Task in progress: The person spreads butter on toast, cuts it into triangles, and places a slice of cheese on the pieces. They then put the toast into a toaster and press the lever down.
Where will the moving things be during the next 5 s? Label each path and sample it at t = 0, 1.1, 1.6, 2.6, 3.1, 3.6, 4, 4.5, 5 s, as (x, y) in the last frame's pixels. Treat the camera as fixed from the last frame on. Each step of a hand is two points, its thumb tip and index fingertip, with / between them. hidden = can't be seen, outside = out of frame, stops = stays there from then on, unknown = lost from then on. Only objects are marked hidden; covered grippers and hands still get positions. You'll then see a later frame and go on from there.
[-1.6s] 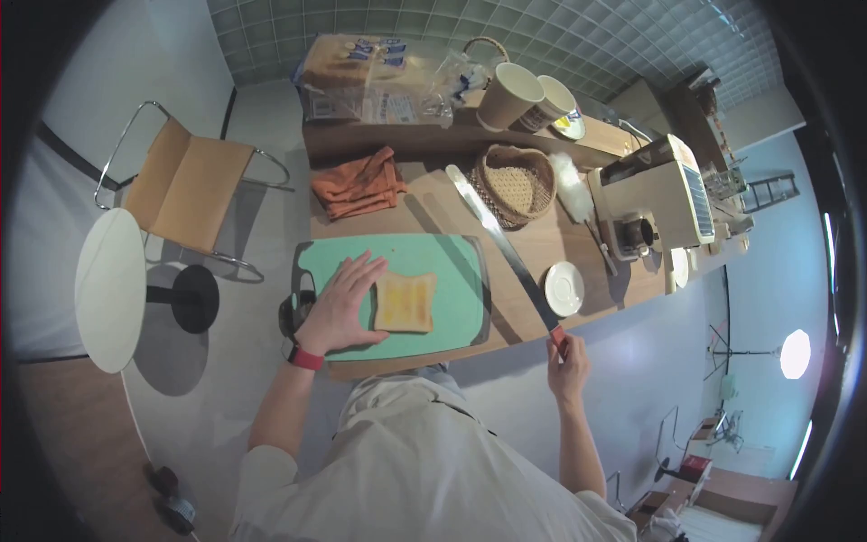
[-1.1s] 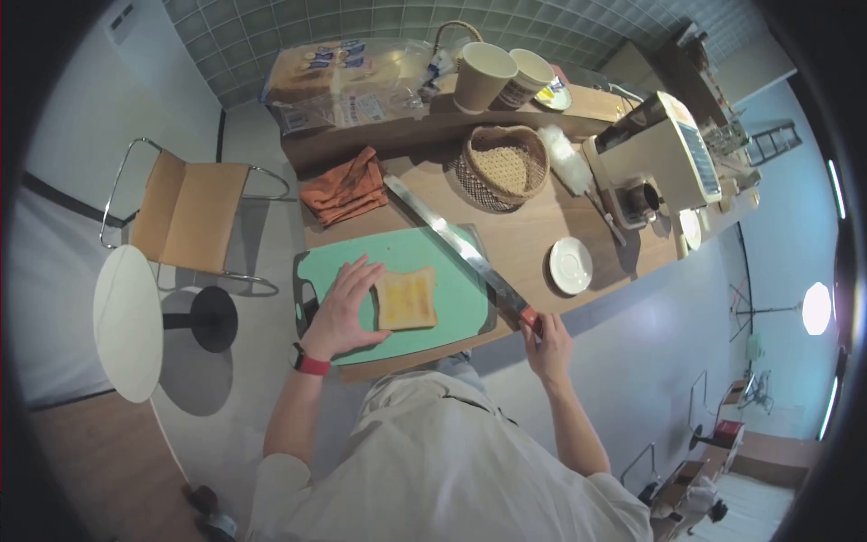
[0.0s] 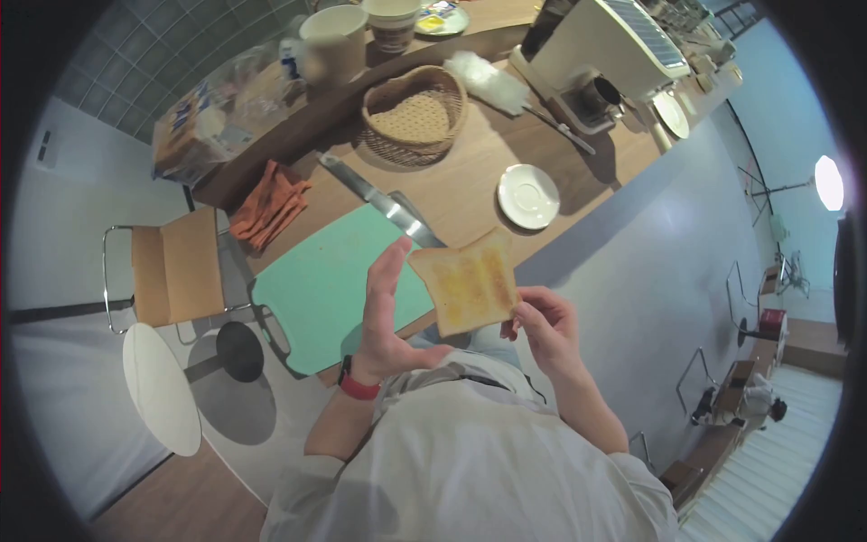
buttered toast slice: (469, 285) (728, 303) (762, 217) (674, 129) (689, 129) (694, 179) (635, 209) (576, 207) (527, 196)
plain toast slice: hidden hidden (641, 43) (641, 43) (641, 43) (642, 40) (652, 38) (711, 80) (659, 161)
left hand: (455, 337)/(411, 250) (749, 277)/(740, 268) (764, 189)/(765, 185) (684, 121)/(673, 118) (705, 127)/(692, 122) (719, 178)/(705, 172) (668, 218)/(646, 211) (601, 220)/(583, 221) (529, 201)/(505, 196)
right hand: (515, 306)/(504, 299) (765, 308)/(751, 300) (780, 223)/(772, 216) (700, 126)/(694, 126) (708, 122)/(701, 122) (676, 58)/(668, 56) (680, 45)/(678, 50) (749, 85)/(743, 83) (710, 153)/(707, 152)

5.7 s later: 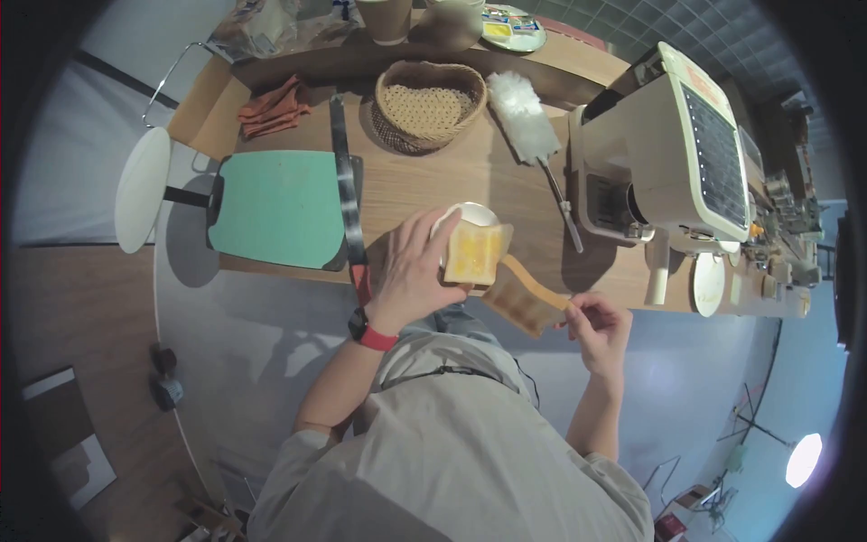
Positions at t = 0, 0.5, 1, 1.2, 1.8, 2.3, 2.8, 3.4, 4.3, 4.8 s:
long bread knife with orange handle: (347, 196) (347, 196) (347, 196) (347, 196) (361, 197) (357, 197) (515, 216) (425, 178) (363, 240) (359, 244)
buttered toast slice: (474, 252) (466, 242) (469, 238) (469, 238) (469, 238) (469, 238) (468, 239) (329, 218) (310, 215) (312, 210)
plain toast slice: (526, 295) (538, 293) (401, 280) (312, 259) (254, 221) (239, 211) stops
left hand: (459, 265)/(453, 213) (453, 274)/(457, 209) (363, 275)/(364, 257) (285, 242)/(292, 237) (234, 199)/(241, 198) (259, 219)/(261, 197) (443, 268)/(455, 205) (320, 251)/(291, 204) (290, 239)/(273, 200) (286, 239)/(281, 209)
right hand: (565, 304)/(567, 310) (572, 300)/(573, 305) (442, 274)/(447, 283) (351, 252)/(354, 261) (351, 297)/(377, 302) (368, 307)/(377, 309) (498, 347)/(501, 356) (456, 319)/(453, 327) (391, 317)/(421, 331) (397, 310)/(427, 324)

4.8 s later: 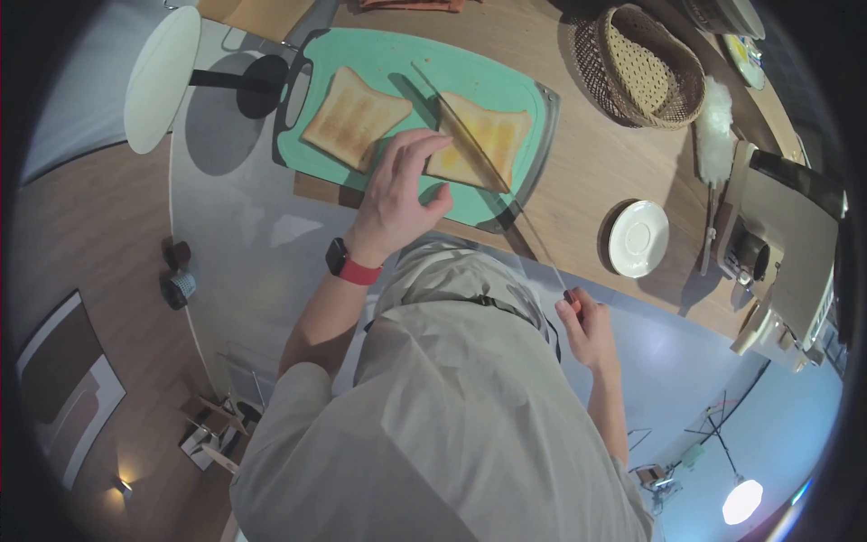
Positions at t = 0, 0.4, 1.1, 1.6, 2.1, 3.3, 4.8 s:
long bread knife with orange handle: (507, 190) (500, 188) (497, 194) (496, 202) (492, 192) (488, 191) (479, 198)
left hand: (436, 178)/(451, 139) (440, 179)/(451, 142) (452, 52)/(491, 39) (488, 53)/(509, 61) (307, 74)/(343, 55) outside/(474, 3) outside
right hand: (559, 299)/(581, 319) (562, 295)/(584, 315) (559, 297)/(578, 317) (562, 294)/(579, 314) (573, 297)/(587, 316) (564, 298)/(565, 298) (545, 307)/(550, 313)

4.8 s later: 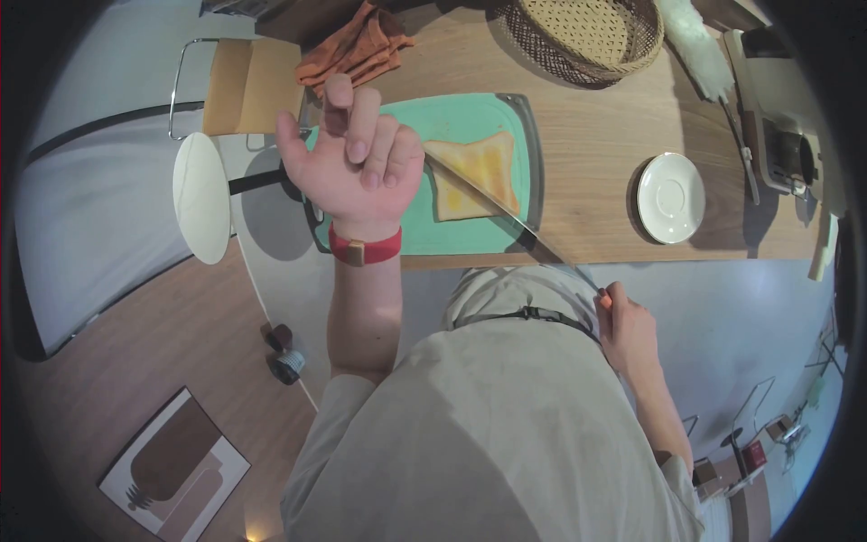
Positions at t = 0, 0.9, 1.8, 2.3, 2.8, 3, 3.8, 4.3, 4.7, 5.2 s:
long bread knife with orange handle: (509, 217) (513, 215) (512, 214) (520, 202) (519, 193) (525, 187) (524, 190) (521, 189) (517, 185) (512, 186)
left hand: (280, 114)/(337, 84) (466, 104)/(469, 97) (467, 113)/(461, 99) (460, 108)/(453, 95) (450, 109)/(446, 86) (452, 107)/(447, 84) (411, 127)/(407, 111) (484, 200)/(425, 170) (484, 200)/(427, 171) (488, 204)/(411, 159)
right hand: (602, 302)/(610, 306) (604, 301)/(611, 306) (605, 298)/(612, 302) (606, 292)/(613, 297) (609, 288)/(615, 292) (611, 284)/(616, 290) (604, 287)/(614, 294) stops

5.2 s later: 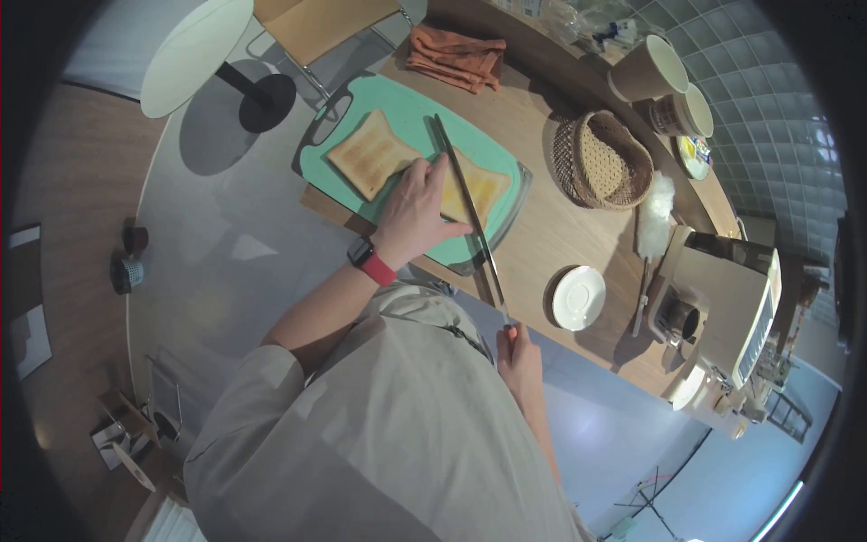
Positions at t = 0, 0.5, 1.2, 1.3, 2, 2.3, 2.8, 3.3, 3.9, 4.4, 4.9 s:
long bread knife with orange handle: (478, 228) (478, 230) (500, 287) (500, 291) (587, 250) (606, 228) (528, 202) (527, 215) (514, 212) (511, 212) (503, 235)
buttered toast slice: (471, 191) (471, 191) (471, 191) (471, 191) (471, 191) (471, 191) (471, 191) (488, 191) (454, 194) stops
left hand: (467, 226)/(445, 158) (467, 227)/(451, 163) (466, 220)/(452, 153) (466, 217)/(450, 151) (454, 194)/(452, 180) (450, 192)/(447, 198) (471, 226)/(460, 182) (498, 225)/(503, 166) (429, 201)/(430, 168) (416, 211)/(431, 195) (411, 210)/(436, 196)
right hand: (503, 334)/(507, 343) (511, 343)/(515, 353) (538, 403)/(541, 411) (542, 413)/(544, 420) (601, 365)/(597, 371) (620, 328)/(627, 328) (569, 311)/(578, 306) (546, 313)/(540, 333) (523, 308)/(533, 328) (520, 304)/(531, 297) (501, 211)/(501, 179)

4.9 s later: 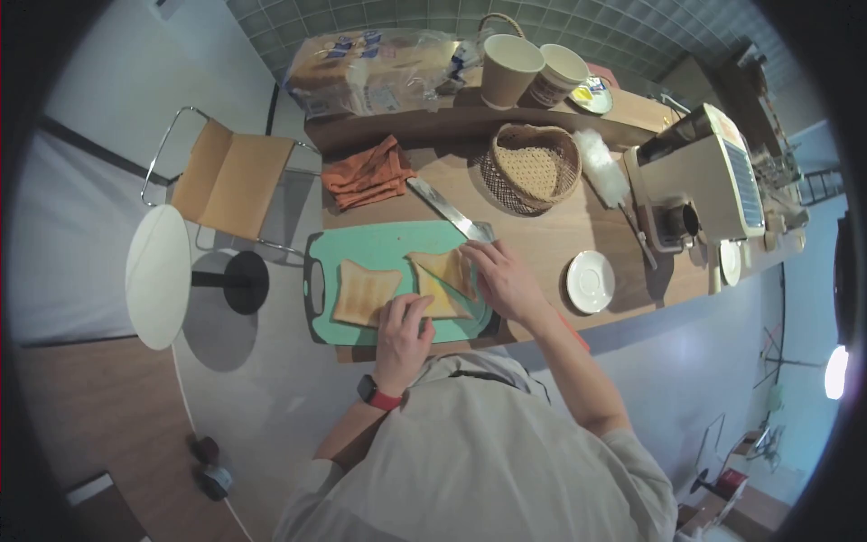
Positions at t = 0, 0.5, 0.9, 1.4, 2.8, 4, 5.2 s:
cheese slice in plastic wrapper: hidden hidden (745, 259) (745, 259) (751, 269) (669, 378) (508, 337)
left hand: (419, 318)/(429, 298) (441, 319)/(443, 307) (536, 305)/(537, 288) (719, 335)/(721, 330) (772, 274)/(766, 264) (685, 423)/(683, 423) (447, 370)/(478, 341)
right hand: (482, 272)/(466, 250) (489, 294)/(494, 286) (662, 323)/(658, 318) (736, 311)/(737, 304) (777, 264)/(773, 266) (709, 381)/(706, 386) (539, 295)/(538, 310)

